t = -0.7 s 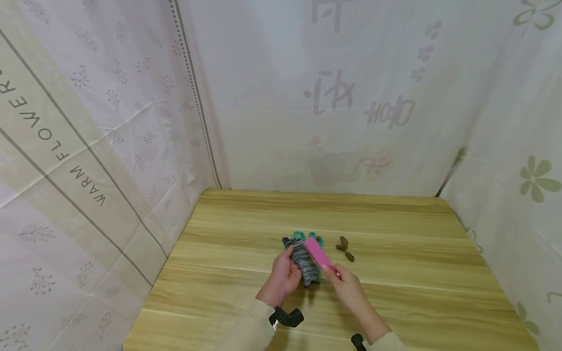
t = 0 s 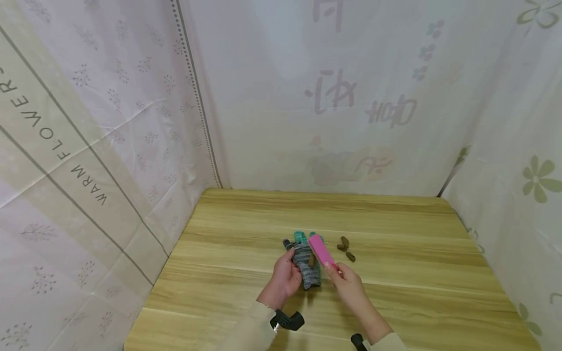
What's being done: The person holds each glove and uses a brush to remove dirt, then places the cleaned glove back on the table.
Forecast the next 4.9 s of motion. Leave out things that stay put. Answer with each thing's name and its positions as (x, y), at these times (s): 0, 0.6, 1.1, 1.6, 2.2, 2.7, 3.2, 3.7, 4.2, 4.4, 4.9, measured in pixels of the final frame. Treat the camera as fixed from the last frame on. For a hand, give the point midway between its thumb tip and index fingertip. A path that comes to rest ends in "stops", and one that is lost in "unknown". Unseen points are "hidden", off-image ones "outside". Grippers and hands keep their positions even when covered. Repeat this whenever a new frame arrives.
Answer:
grey striped glove: (304, 264) (313, 273) (309, 268) (304, 264) (303, 264) (308, 269) (305, 266) (306, 267) (314, 274) stops
brown dirt piece: (312, 260) hidden hidden hidden hidden hidden hidden hidden hidden (320, 271) hidden
left hand: (307, 248) (315, 252) (311, 249) (306, 248) (304, 249) (310, 250) (306, 250) (306, 252) (315, 257) stops

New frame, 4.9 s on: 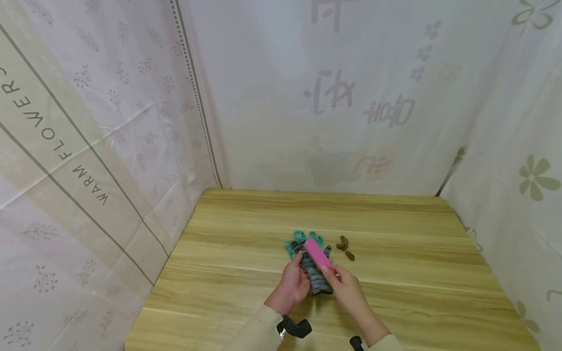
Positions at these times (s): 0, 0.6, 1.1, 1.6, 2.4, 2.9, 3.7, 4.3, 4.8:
grey striped glove: (313, 270) (308, 262) (306, 259) (310, 261) (308, 260) (308, 257) (312, 256) (319, 257) (321, 256)
pink brush: (320, 257) (326, 257) (333, 254) (324, 254) (326, 253) (330, 254) (338, 255) (339, 255) (347, 253)
brown dirt piece: hidden hidden (316, 257) hidden hidden hidden (326, 255) (331, 253) (335, 251)
left hand: (314, 253) (309, 248) (308, 245) (311, 248) (311, 247) (310, 249) (315, 247) (323, 248) (324, 244)
right hand: (333, 270) (339, 269) (343, 268) (338, 268) (338, 267) (342, 268) (350, 269) (353, 271) (359, 268)

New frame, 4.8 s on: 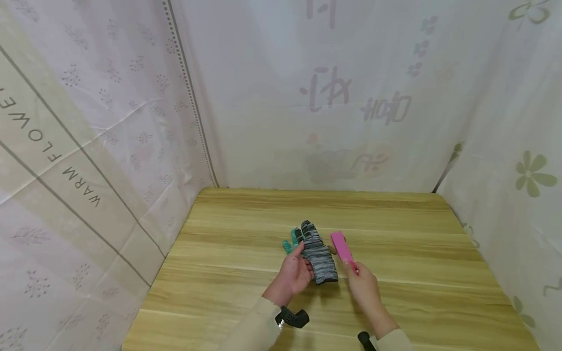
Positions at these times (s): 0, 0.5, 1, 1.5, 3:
grey striped glove: (318, 254) (317, 256) (318, 258) (319, 260) (276, 254)
pink brush: (344, 252) (330, 246) (338, 249) (341, 249) (373, 256)
brown dirt piece: (332, 250) (333, 253) (334, 257) (335, 261) (338, 259)
left hand: (321, 243) (319, 242) (320, 243) (321, 244) (278, 244)
right hand: (356, 266) (343, 259) (349, 262) (352, 264) (381, 269)

